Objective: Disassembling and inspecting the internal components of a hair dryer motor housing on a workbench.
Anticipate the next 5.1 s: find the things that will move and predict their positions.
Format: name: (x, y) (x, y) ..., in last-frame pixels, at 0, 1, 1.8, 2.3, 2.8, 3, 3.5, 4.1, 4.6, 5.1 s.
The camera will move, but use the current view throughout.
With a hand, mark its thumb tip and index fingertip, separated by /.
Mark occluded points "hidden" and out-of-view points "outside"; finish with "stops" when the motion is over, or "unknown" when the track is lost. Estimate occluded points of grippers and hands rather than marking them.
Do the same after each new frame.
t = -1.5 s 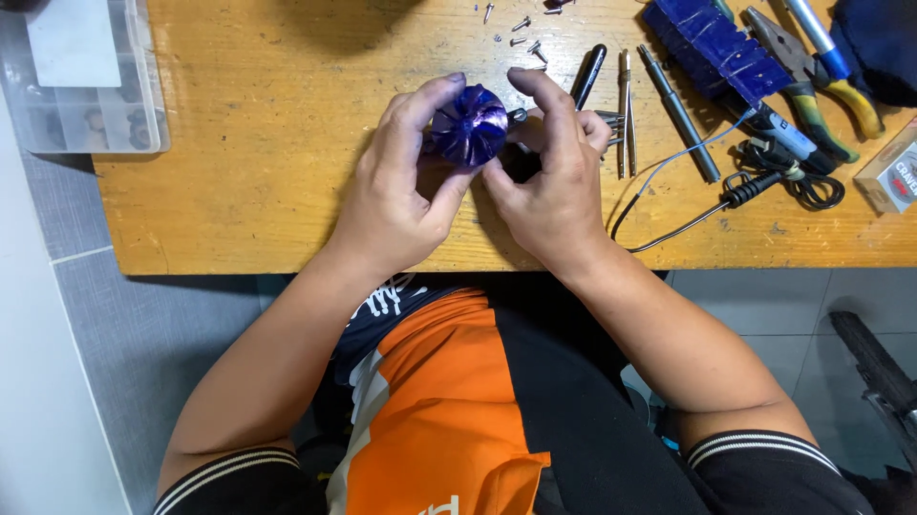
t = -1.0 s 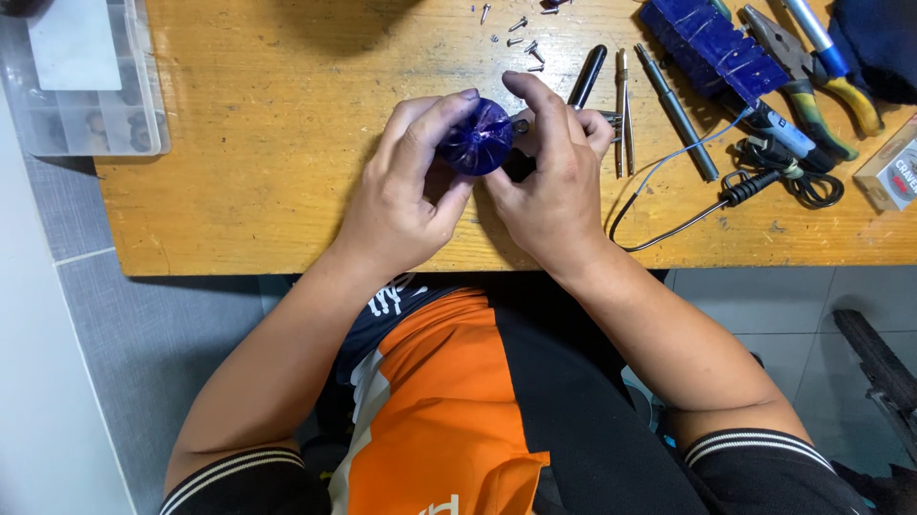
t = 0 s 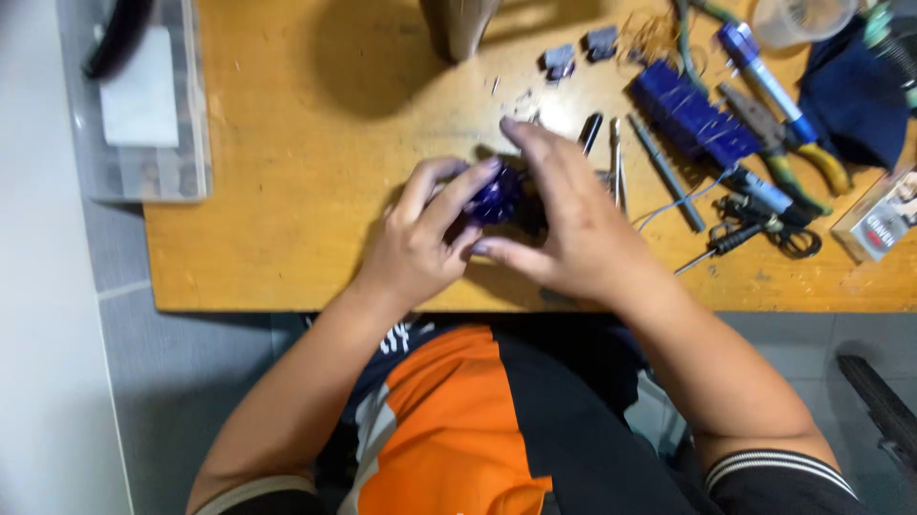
blue motor and fan assembly: (493, 193) (438, 169) (532, 172) (525, 160) (518, 159) (515, 153) (500, 145) (498, 138) stops
left hand: (474, 220)/(490, 167) (413, 177)/(455, 150) (538, 206)/(551, 141) (528, 186)/(542, 130) (529, 185)/(537, 131) (529, 178)/(536, 122) (509, 139)/(507, 110) (495, 158)/(506, 119) (499, 159)/(502, 100) (499, 162)/(501, 102)
right hand: (476, 250)/(511, 126) (536, 168)/(528, 149) (584, 145)/(574, 127) (561, 143)/(576, 128) (560, 143)/(573, 138) (560, 141)/(574, 132) (557, 140)/(566, 141) (553, 149)/(560, 140) (563, 137)/(566, 133) (566, 135)/(565, 133)

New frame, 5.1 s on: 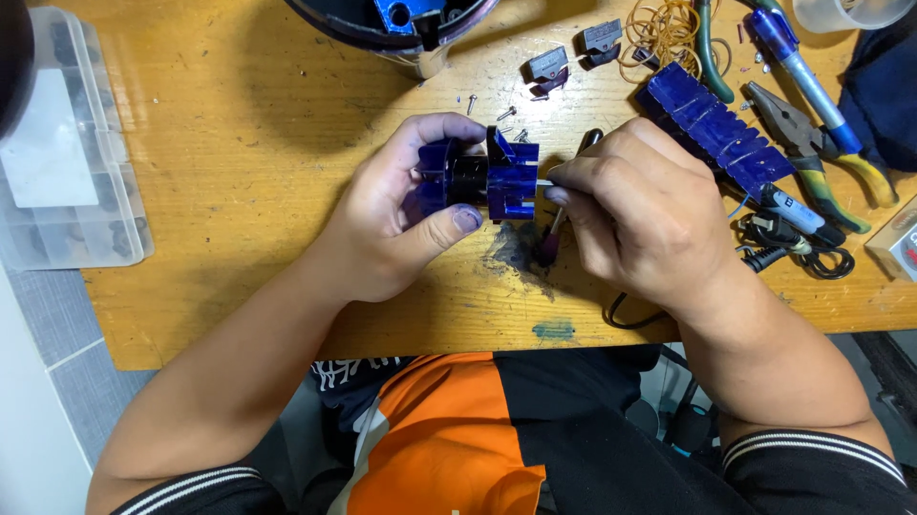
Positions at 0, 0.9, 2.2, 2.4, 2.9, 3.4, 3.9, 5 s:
blue motor and fan assembly: (479, 177) (477, 196) (481, 198) (481, 173) (492, 184) (499, 186) (488, 193) (457, 192)
slim grey precision screwdriver: hidden (678, 194) (678, 194) (678, 194) (678, 194) (678, 194) (678, 194) (659, 156)
short metal rod: (546, 183) (538, 209) hidden hidden hidden hidden hidden hidden
left hand: (478, 217)/(479, 135) (480, 227)/(479, 165) (483, 224)/(479, 163) (475, 197)/(482, 147) (491, 205)/(499, 156) (496, 207)/(504, 154) (486, 224)/(485, 168) (432, 181)/(476, 163)
right hand: (558, 178)/(558, 175) (551, 194)/(555, 210) (547, 207)/(554, 220) (558, 190)/(560, 194) unknown

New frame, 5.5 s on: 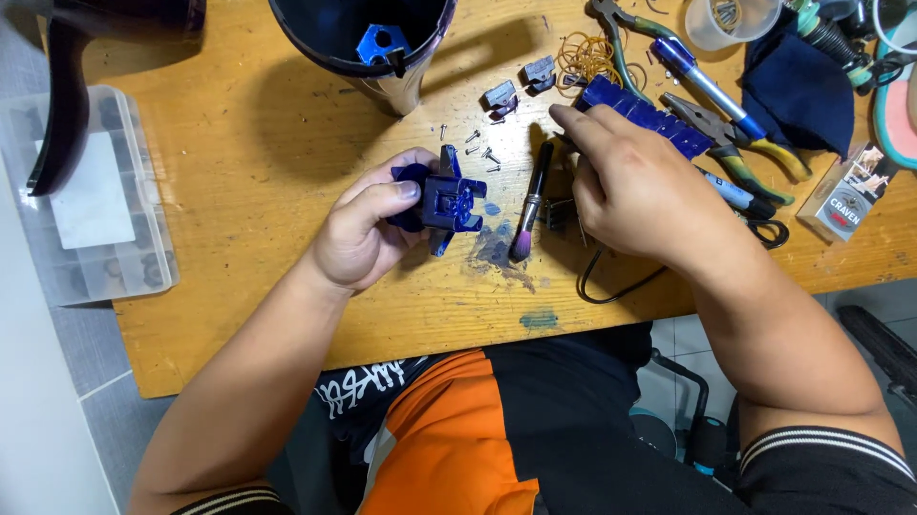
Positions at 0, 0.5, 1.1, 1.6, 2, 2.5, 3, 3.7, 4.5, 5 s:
blue motor and fan assembly: (437, 200) (427, 202) (416, 180) (424, 181) (423, 181) (423, 182) (423, 184) stops
slim grey precision screwdriver: (576, 149) (550, 170) (517, 197) (514, 194) (512, 193) (512, 192) (509, 191) (503, 200) stops
left hand: (414, 193)/(446, 173) (403, 192)/(436, 173) (404, 181)/(422, 157) (412, 181)/(421, 167) (412, 183)/(422, 164) (412, 182)/(422, 164) (414, 184)/(419, 166) (400, 179)/(411, 164) stops
right hand: (586, 173)/(557, 103) (576, 154)/(552, 91) (540, 188)/(522, 182) (540, 184)/(513, 170) (537, 183)/(514, 171) (536, 182)/(513, 170) (531, 182)/(512, 171) (539, 194)/(500, 178) (532, 199)/(504, 184) (538, 204)/(502, 182)

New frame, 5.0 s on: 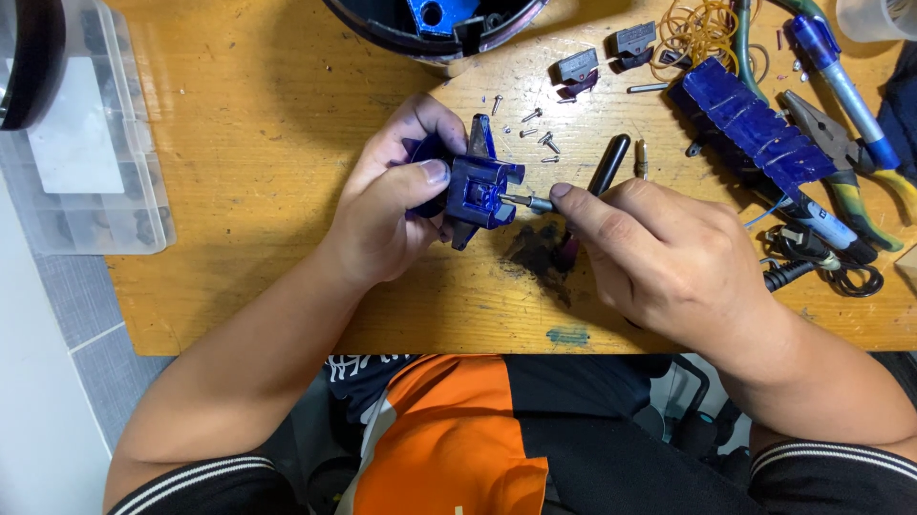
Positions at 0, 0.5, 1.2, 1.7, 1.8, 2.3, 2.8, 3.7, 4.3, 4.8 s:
blue motor and fan assembly: (463, 185) (452, 186) (456, 196) (460, 199) (460, 198) (461, 201) (464, 202) (466, 204) stops
slim grey precision screwdriver: (562, 209) (567, 219) (583, 239) (587, 240) (587, 240) (590, 243) (590, 245) (585, 245) (581, 228) (587, 202)
left hand: (442, 176)/(459, 150) (444, 162)/(453, 161) (460, 163)/(455, 182) (468, 163)/(458, 185) (470, 163)/(459, 185) (470, 165)/(460, 190) (473, 168)/(465, 193) (473, 173)/(465, 191) (461, 177)/(473, 186) (516, 249)/(468, 186)
right hand: (604, 218)/(566, 187) (570, 214)/(563, 207) (568, 232)/(557, 221) (566, 232)/(562, 224) (564, 230)/(563, 225) (566, 233)/(563, 227) (568, 236)/(563, 226) (572, 241)/(560, 227) (575, 227)/(574, 215) (597, 189)/(588, 188)

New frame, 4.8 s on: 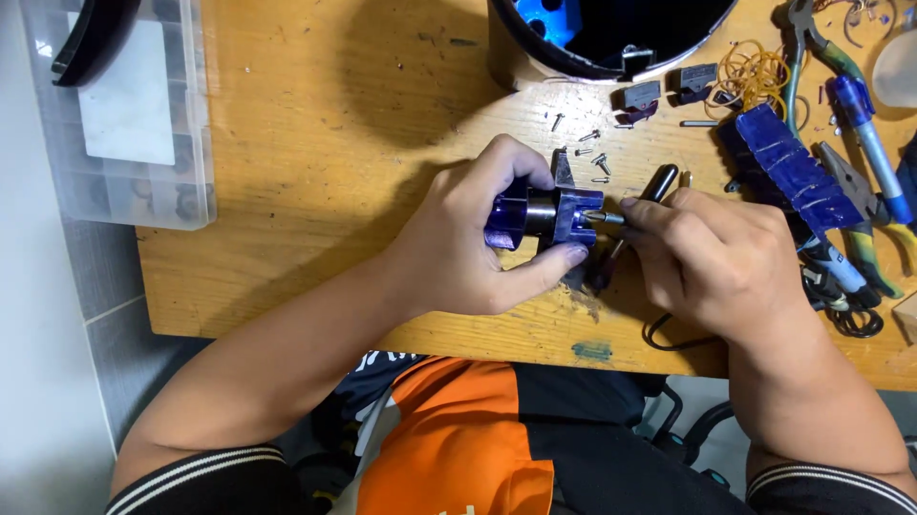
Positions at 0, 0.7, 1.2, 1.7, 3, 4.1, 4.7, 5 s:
blue motor and fan assembly: (542, 215) (556, 222) (557, 223) (558, 221) (582, 233) (567, 216) (564, 221) (556, 221)
slim grey precision screwdriver: (633, 223) (661, 236) (656, 244) (658, 244) (673, 239) (656, 238) (660, 247) (652, 246)
left hand: (578, 262)/(542, 197) (565, 272)/(555, 197) (562, 275)/(551, 194) (562, 271)/(553, 193) (566, 265)/(580, 201) (555, 249)/(560, 187) (548, 254)/(560, 192) (545, 252)/(555, 192)
right hand: (643, 212)/(637, 211) (685, 234)/(667, 215) (681, 245)/(667, 223) (684, 243)/(668, 226) (601, 289)/(637, 203) (679, 245)/(653, 212) (679, 243)/(661, 226) (666, 261)/(646, 224)

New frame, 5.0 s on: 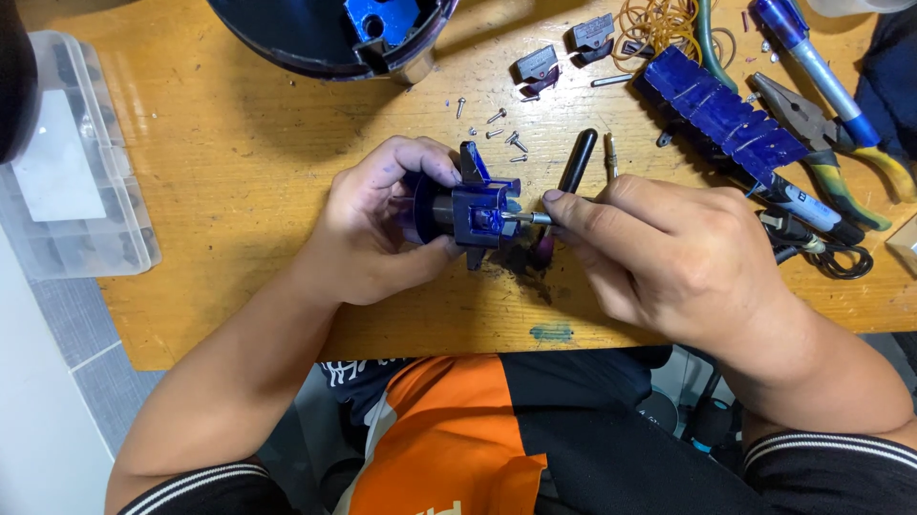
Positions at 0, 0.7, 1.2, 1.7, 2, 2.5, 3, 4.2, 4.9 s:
blue motor and fan assembly: (460, 210) (459, 211) (464, 210) (464, 210) (463, 208) (461, 206) (458, 207) (433, 202) (433, 192)
slim grey precision screwdriver: (562, 220) (563, 219) (571, 209) (569, 202) (569, 200) (559, 205) (556, 204) (546, 227) (543, 222)
left hand: (457, 243)/(450, 182) (463, 243)/(456, 185) (461, 244)/(464, 189) (461, 240)/(460, 188) (458, 241)/(460, 186) (454, 238)/(462, 187) (456, 241)/(452, 182) (405, 212)/(434, 175) (417, 205)/(430, 170)
right hand: (578, 233)/(553, 198) (584, 227)/(557, 199) (566, 219)/(552, 203) (575, 205)/(551, 187) (576, 203)/(557, 188) (569, 195)/(562, 194) (577, 208)/(555, 190) (592, 226)/(554, 210) (594, 219)/(553, 208)

